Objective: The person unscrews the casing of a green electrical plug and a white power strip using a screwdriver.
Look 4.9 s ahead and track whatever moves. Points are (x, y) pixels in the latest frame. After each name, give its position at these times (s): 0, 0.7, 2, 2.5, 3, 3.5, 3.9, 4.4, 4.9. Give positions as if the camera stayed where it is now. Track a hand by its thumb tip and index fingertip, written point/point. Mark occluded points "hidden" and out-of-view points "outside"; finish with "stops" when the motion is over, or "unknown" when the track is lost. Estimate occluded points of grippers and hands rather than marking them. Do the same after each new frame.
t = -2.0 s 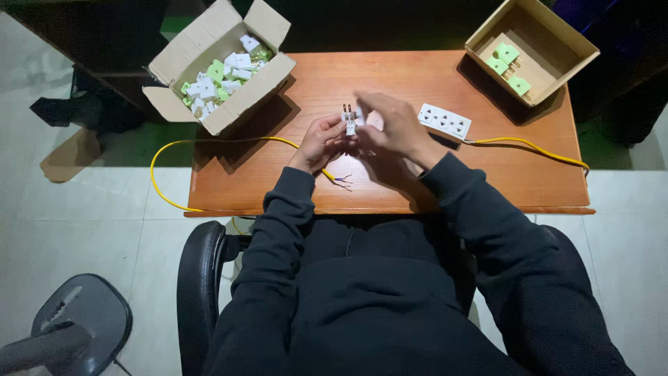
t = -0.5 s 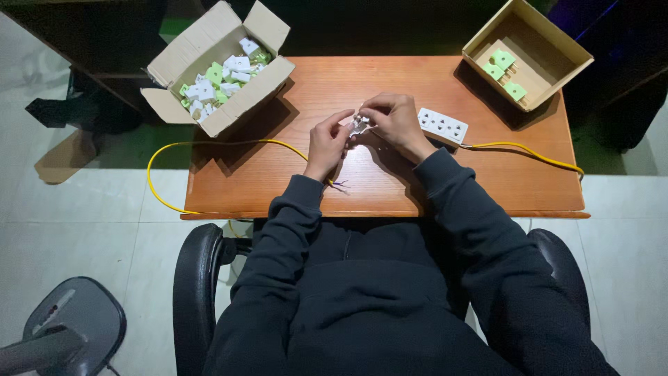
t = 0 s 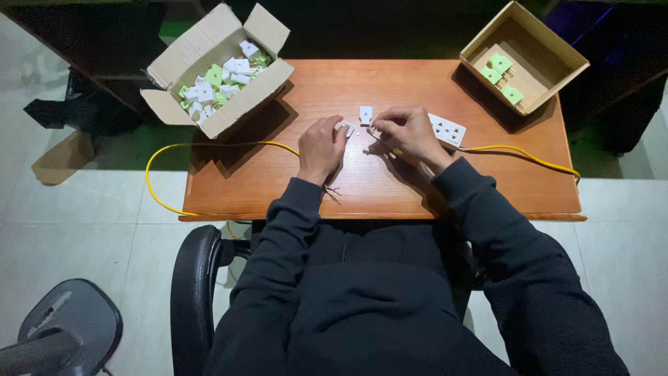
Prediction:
yellow-handled screwdriver: (388, 146) (388, 146) (382, 145) (382, 146) (382, 146) (385, 145) (387, 142) (387, 136) (387, 132)
metal plug pin: (354, 133) (354, 152) (353, 147) (353, 147) (354, 147) (351, 140) stops
left hand: (347, 128)/(341, 120) (354, 146)/(354, 134) (358, 148)/(357, 139) (356, 149)/(357, 140) (359, 150)/(359, 142) (353, 142)/(353, 131) stops
right hand: (374, 124)/(373, 120) (366, 154)/(363, 151) (393, 151)/(389, 152) (394, 150)/(389, 153) (393, 150)/(386, 150) (391, 145)/(383, 140) (403, 130)/(390, 123) (402, 123)/(392, 112) (397, 132)/(391, 115)

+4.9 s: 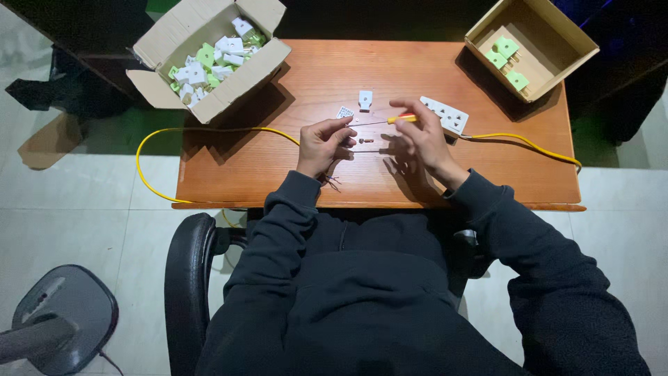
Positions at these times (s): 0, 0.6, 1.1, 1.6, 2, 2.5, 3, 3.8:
yellow-handled screwdriver: (388, 120) (388, 121) (388, 123) (390, 120) (402, 115) (375, 149) (381, 151) (389, 132)
left hand: (352, 130)/(352, 117) (352, 129)/(351, 116) (352, 130)/(351, 117) (354, 129)/(354, 117) (351, 135)/(353, 128) (340, 132)/(348, 119) (363, 142)/(362, 130) (357, 139)/(358, 130)
right hand: (398, 120)/(392, 101) (395, 135)/(390, 99) (403, 112)/(390, 108) (402, 112)/(393, 103) (410, 121)/(395, 108) (378, 150)/(377, 148) (370, 151)/(372, 145) (391, 133)/(386, 129)

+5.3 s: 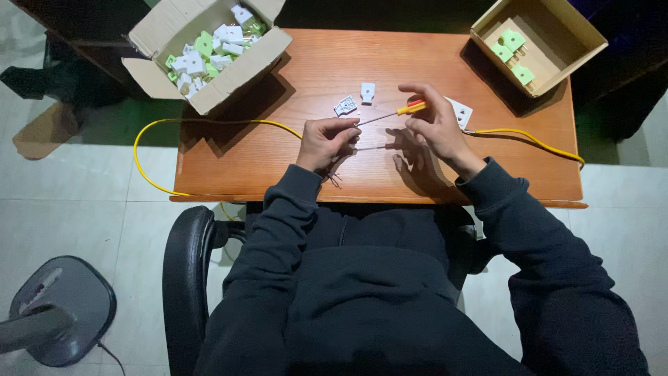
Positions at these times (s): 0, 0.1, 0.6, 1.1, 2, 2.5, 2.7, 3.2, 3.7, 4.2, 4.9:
yellow-handled screwdriver: (397, 112) (397, 114) (398, 115) (398, 114) (400, 113) (388, 124) stops
metal plug pin: (356, 126) (356, 126) (357, 126) (357, 127) (356, 125) (355, 129) (360, 135) (362, 140) (364, 148) stops
left hand: (357, 131)/(358, 119) (356, 131)/(357, 118) (357, 130)/(357, 118) (357, 130)/(358, 118) (357, 131)/(359, 120) (357, 133)/(357, 116) (364, 137)/(362, 116) (353, 129)/(353, 110) (332, 166)/(332, 163) (350, 160)/(351, 158) (352, 163)/(352, 155)
right hand: (406, 121)/(402, 87) (411, 103)/(400, 93) (407, 118)/(399, 92) (408, 114)/(400, 92) (412, 100)/(401, 95) (393, 138)/(397, 132) (368, 143)/(367, 130) (370, 142)/(367, 141) (375, 147)/(371, 148) (379, 151)/(374, 151) (376, 153)/(373, 152)

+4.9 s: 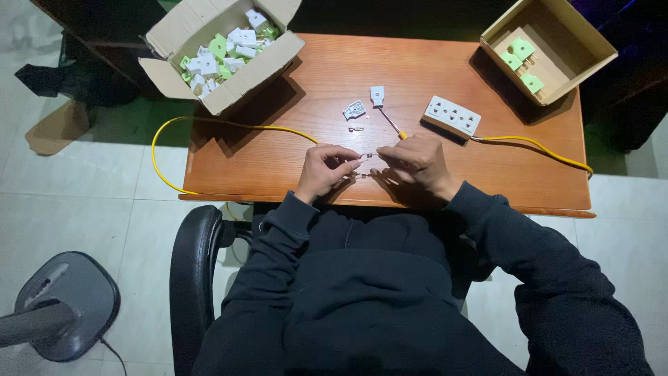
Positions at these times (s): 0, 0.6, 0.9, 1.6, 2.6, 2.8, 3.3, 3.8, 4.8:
yellow-handled screwdriver: (400, 133) (400, 133) (400, 133) (400, 133) (403, 132) (408, 127) (394, 152) (390, 157) (388, 151)
metal plug pin: (373, 155) (368, 156) (366, 158) (364, 162) stops
right hand: (384, 156)/(381, 156) (377, 157)/(375, 157) (374, 157)/(373, 158) (370, 163)/(368, 161) (405, 146)/(407, 126) (413, 140)/(415, 132) (396, 153)/(391, 150) (380, 164)/(401, 154) (379, 159)/(384, 138)

